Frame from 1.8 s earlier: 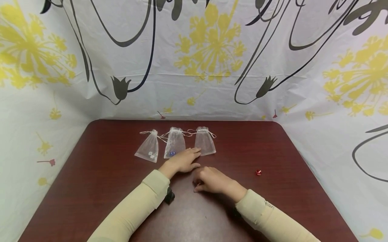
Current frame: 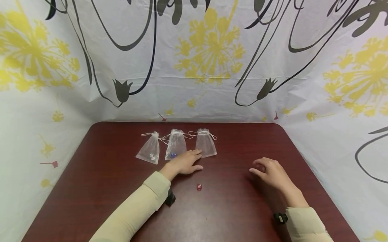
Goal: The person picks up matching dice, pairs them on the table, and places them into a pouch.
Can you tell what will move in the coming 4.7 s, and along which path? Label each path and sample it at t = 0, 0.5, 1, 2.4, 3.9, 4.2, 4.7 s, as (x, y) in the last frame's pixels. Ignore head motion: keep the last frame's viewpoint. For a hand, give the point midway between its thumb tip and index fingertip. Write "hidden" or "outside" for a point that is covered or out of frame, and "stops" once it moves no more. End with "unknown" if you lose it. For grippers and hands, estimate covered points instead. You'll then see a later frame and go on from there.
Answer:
red die: hidden hidden hidden (258, 172) (220, 177) (217, 180) (216, 181)
right hand: (255, 168) (260, 171) (261, 172) (259, 173) (222, 180) (219, 183) (217, 185)

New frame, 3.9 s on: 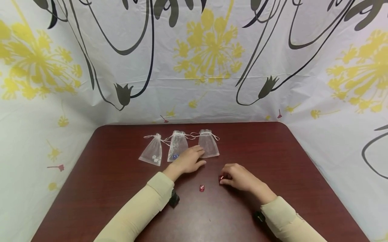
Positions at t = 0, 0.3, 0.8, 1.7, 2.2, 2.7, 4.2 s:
sheer white drawstring pouch: (208, 145) (208, 145) (208, 145) (206, 141) (206, 143) (202, 148) (192, 156)
left hand: (209, 156) (205, 147) (202, 150) (202, 147) (200, 146) (194, 152) (192, 150)
right hand: (224, 180) (221, 184) (220, 185) (220, 180) (222, 169) (221, 147) (199, 149)

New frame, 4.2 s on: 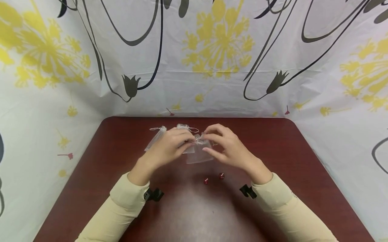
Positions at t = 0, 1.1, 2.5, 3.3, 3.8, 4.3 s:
red die: (206, 181) (206, 181) (206, 181) (208, 163) (209, 152) (204, 146)
sheer white drawstring pouch: (199, 150) (196, 154) (192, 150) (191, 153) (190, 154) (191, 157)
left hand: (198, 143) (194, 146) (188, 146) (188, 148) (188, 150) (193, 153)
right hand: (206, 144) (213, 149) (208, 185) (211, 166) (211, 155) (205, 149)

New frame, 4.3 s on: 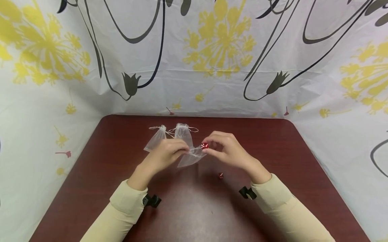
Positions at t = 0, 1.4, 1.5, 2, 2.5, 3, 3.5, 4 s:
red die: (204, 145) (189, 166) stops
red die: (221, 175) (221, 175) (221, 175) (221, 175) (221, 176) (221, 175) (220, 159) (217, 145)
right hand: (206, 149) (224, 154) (225, 155) (226, 166) (225, 178) (225, 178) (224, 162) (220, 148)

